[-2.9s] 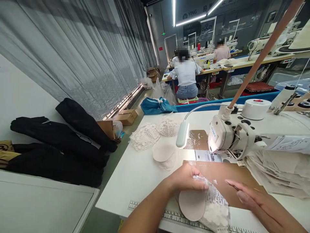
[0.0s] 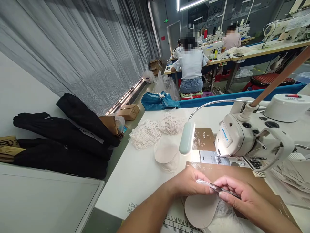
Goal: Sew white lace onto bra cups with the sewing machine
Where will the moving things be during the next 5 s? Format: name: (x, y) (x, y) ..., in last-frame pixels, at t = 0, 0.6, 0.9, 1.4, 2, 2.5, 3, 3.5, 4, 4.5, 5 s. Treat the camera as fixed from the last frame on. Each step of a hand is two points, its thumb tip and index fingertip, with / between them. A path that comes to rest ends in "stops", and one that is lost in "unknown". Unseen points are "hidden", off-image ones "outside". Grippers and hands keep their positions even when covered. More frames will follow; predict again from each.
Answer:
beige bra cup with white lace: (207, 210) (214, 212) (217, 211) (213, 215) (212, 215) (213, 210) (233, 218) stops
beige bra cup with white lace: (166, 154) (166, 154) (166, 154) (166, 154) (166, 154) (166, 154) (183, 192) (187, 202) (189, 203) (190, 201) (185, 204)
dark metal thread snips: (223, 190) (227, 189) (231, 190) (226, 190) (222, 194) (234, 185) (246, 205) (214, 179) (216, 183) (212, 181) (215, 186)
left hand: (215, 193)/(215, 190) (203, 195)/(209, 183) (194, 188)/(192, 184) (214, 198)/(210, 198) (218, 199)/(214, 203) (198, 180)/(192, 185) (189, 166)/(188, 168) (206, 191)/(205, 173) (208, 189)/(208, 186) (210, 191)/(207, 188) (189, 188)/(193, 175)
right hand: (218, 191)/(214, 194) (218, 191)/(222, 196) (222, 193)/(225, 198) (224, 194)/(218, 195) (216, 195)/(211, 197) (223, 186)/(218, 175) (234, 206)/(230, 205) (205, 183)/(205, 189) (214, 185)/(205, 179) (210, 180)/(206, 183) (208, 186)/(213, 198)

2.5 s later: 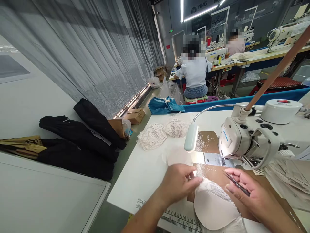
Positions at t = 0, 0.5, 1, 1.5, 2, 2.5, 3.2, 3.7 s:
beige bra cup with white lace: (216, 206) (235, 213) stops
beige bra cup with white lace: (178, 159) (190, 183) (197, 191) (198, 198) (198, 199) (193, 199) (200, 196) (202, 194)
dark metal thread snips: (237, 184) (249, 204) (218, 178) (219, 182) (216, 180) (219, 184) (218, 175) (217, 181)
left hand: (201, 177)/(196, 182) (193, 166)/(193, 167) (210, 187)/(209, 172) (211, 186)/(212, 184) (213, 188)/(211, 187) (194, 185)/(197, 174) (209, 184)/(210, 181) (211, 181)/(210, 180)
right hand: (226, 185)/(222, 175) (237, 205)/(233, 203) (209, 181)/(209, 188) (217, 183)/(209, 179) (213, 179)/(210, 182) (212, 183)/(216, 196) (218, 174)/(209, 172) (213, 179)/(209, 181)

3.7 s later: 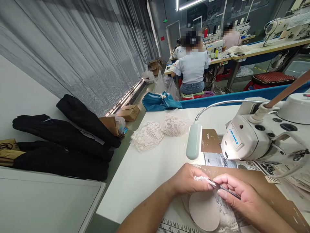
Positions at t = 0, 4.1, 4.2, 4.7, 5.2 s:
dark metal thread snips: (223, 188) hidden hidden hidden outside
left hand: (217, 190)/(214, 186) outside outside outside/(250, 218) outside/(216, 207)

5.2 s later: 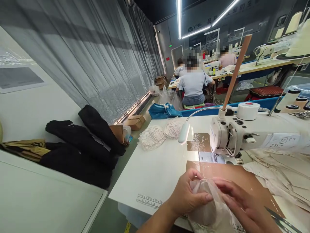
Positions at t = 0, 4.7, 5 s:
left hand: (214, 201)/(201, 183) (209, 211)/(207, 212) (208, 202)/(204, 208)

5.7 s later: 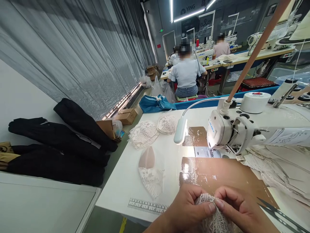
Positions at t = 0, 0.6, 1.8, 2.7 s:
beige bra cup with mesh and lace: (213, 214) (196, 159) (199, 157) (196, 155)
left hand: (219, 210)/(209, 212) (205, 166)/(206, 170) (210, 159)/(212, 159) (207, 162)/(202, 150)
right hand: (213, 198)/(218, 211) (225, 170)/(217, 172) (227, 170)/(210, 159) (227, 171)/(210, 161)

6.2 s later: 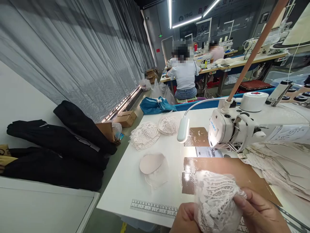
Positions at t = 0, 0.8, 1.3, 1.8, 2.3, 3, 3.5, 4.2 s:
beige bra cup with mesh and lace: (218, 201) (218, 219) (219, 216) (204, 192) (199, 159) (201, 155) (200, 153) (203, 164)
left hand: (213, 227)/(210, 228) (222, 229)/(216, 216) (219, 211)/(214, 212) (192, 169)/(191, 179) unknown

